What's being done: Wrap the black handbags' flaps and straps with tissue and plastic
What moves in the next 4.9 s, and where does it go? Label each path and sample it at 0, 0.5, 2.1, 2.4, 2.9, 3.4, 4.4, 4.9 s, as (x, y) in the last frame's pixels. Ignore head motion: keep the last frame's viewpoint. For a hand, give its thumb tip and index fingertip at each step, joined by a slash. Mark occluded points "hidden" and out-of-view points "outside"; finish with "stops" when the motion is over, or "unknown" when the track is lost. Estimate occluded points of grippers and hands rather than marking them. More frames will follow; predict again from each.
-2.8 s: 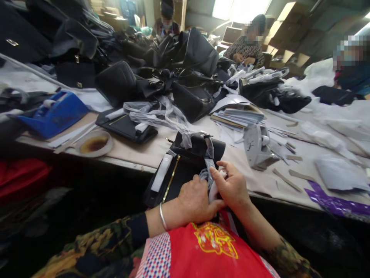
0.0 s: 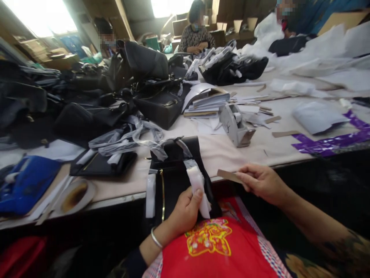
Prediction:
tissue- and plastic-wrapped handbag strap: (197, 185) (194, 188) (200, 185) (201, 185) (200, 186) (200, 198) (204, 185) (202, 188)
brown paper strip: (229, 176) (214, 190) (183, 188) (184, 194) (203, 197) hidden hidden hidden
left hand: (201, 190)/(206, 199) (198, 193)/(206, 197) (207, 194)/(209, 197) (206, 195)/(206, 206) (203, 194)/(207, 190) (206, 198)/(208, 198) (205, 195)/(209, 195) (201, 194)/(208, 193)
right hand: (237, 173)/(239, 177) (217, 186)/(221, 194) (194, 194)/(196, 191) (196, 193)/(200, 194) (217, 201)/(207, 197) (197, 201)/(200, 209) (198, 184)/(204, 169) (194, 184)/(199, 170)

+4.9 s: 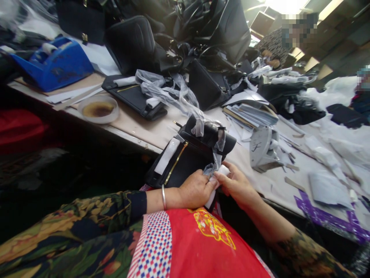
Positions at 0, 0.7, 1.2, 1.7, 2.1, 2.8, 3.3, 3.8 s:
tissue- and plastic-wrapped handbag strap: (217, 178) (210, 180) (211, 181) (214, 180) stops
left hand: (216, 181)/(218, 185) (216, 180)/(215, 186) (214, 181)/(210, 190) (212, 182)/(209, 191) (212, 178)/(209, 187) stops
right hand: (216, 171)/(219, 163) (213, 178)/(214, 183) (214, 180)/(216, 185) (220, 186)/(214, 183) (220, 187)/(218, 177) (216, 186)/(208, 177) (296, 156)/(290, 158) (283, 158)/(282, 163)

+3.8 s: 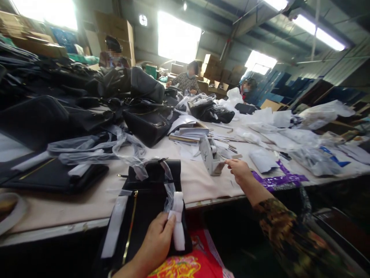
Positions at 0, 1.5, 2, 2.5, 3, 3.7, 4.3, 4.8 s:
left hand: (175, 214)/(177, 227) (177, 221)/(176, 225) (175, 219)/(177, 223) (177, 220)/(177, 226) (176, 221)/(176, 225) (176, 221)/(176, 227) (173, 220)/(175, 228) (176, 222)/(181, 230)
right hand: (223, 159)/(225, 163) (173, 216)/(182, 225) (177, 220)/(186, 227) (172, 220)/(177, 230) (171, 217)/(182, 226) (173, 220)/(182, 225) (176, 219)/(183, 221) (183, 223)/(184, 232)

